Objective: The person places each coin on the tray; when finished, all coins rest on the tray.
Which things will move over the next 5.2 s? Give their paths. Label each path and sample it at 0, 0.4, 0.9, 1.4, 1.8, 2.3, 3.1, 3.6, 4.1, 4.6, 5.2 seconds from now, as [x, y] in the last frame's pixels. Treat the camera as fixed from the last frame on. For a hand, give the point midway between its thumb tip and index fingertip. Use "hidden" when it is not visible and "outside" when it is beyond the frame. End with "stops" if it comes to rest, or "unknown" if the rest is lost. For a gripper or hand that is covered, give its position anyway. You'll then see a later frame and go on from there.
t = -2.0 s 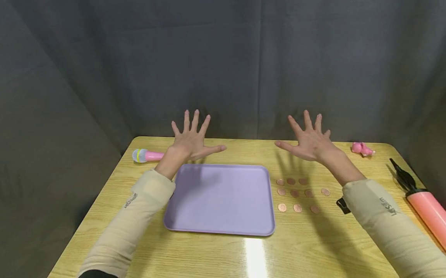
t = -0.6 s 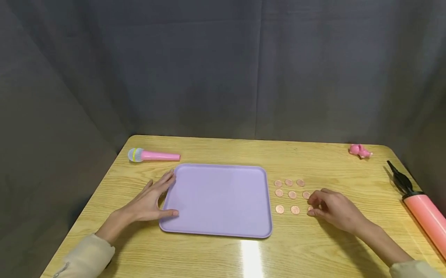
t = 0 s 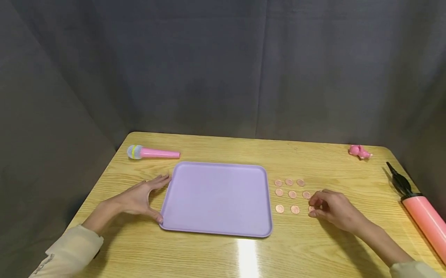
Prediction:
copper coin: [311, 209] [312, 208] [313, 208] [223, 170] [192, 174] stops
copper coin: [307, 195] [307, 195] [307, 195] [307, 195] [307, 195] [307, 195] [307, 194] [307, 194] [259, 171] [213, 169] [214, 171]
right hand: [306, 207] [306, 206] [306, 204] [224, 166] [194, 170] [200, 167] [303, 190] [302, 190] [256, 167] [213, 165] [216, 167]

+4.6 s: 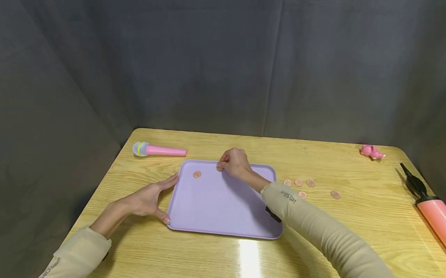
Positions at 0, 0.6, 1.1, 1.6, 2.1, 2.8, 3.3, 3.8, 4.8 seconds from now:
copper coin: [335, 195] [335, 195] [335, 195] [338, 197] [342, 200] [345, 201] [333, 196] [257, 168] [243, 170]
right hand: [220, 164] [223, 165] [292, 172] [324, 194] [333, 198] [337, 198] [328, 189] [258, 163] [247, 163]

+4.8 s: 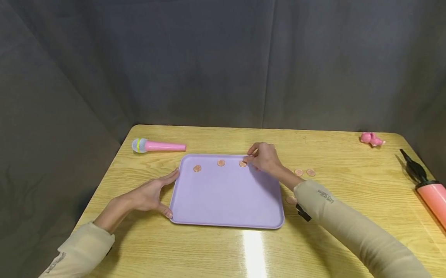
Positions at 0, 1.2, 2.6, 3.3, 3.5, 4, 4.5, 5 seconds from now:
copper coin: [311, 172] [312, 171] [313, 166] [296, 153] [276, 157] [268, 165] stops
right hand: [247, 156] [304, 163] [308, 163] [290, 153] [274, 156] [267, 163] [265, 163] [275, 157]

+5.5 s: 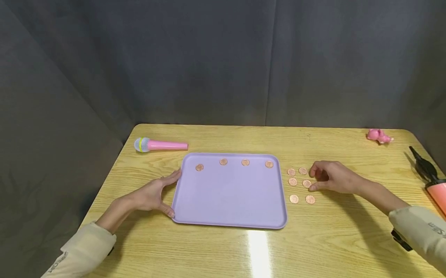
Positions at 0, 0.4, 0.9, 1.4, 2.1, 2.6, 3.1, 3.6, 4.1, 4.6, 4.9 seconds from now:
copper coin: [307, 183] [305, 181] [306, 177] [307, 176] [215, 164] [195, 175] stops
right hand: [306, 180] [303, 178] [302, 176] [301, 173] [217, 161] [197, 171] [200, 171] [264, 154] [292, 161] [289, 164] [293, 163]

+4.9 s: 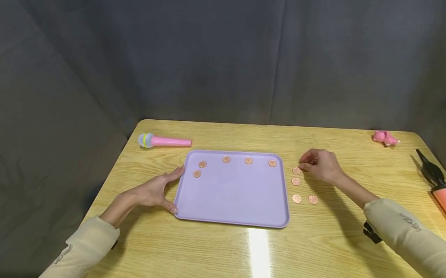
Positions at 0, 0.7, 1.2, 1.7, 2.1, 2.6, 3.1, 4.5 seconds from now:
copper coin: [303, 166] [304, 168] [304, 168] [304, 166] [285, 154] [230, 164] [220, 173] [220, 173]
right hand: [297, 163] [300, 166] [300, 165] [302, 165] [284, 154] [232, 163] [222, 173] [307, 194]

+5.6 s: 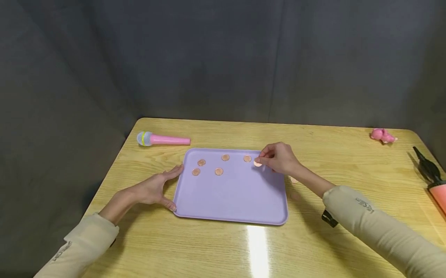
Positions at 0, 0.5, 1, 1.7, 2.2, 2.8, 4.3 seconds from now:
copper coin: [258, 163] [246, 167] stops
copper coin: [294, 180] hidden hidden hidden [293, 177] [293, 175] [270, 178]
right hand: [258, 160] [246, 163] [252, 162] [285, 170] [288, 176] [290, 174] [268, 174]

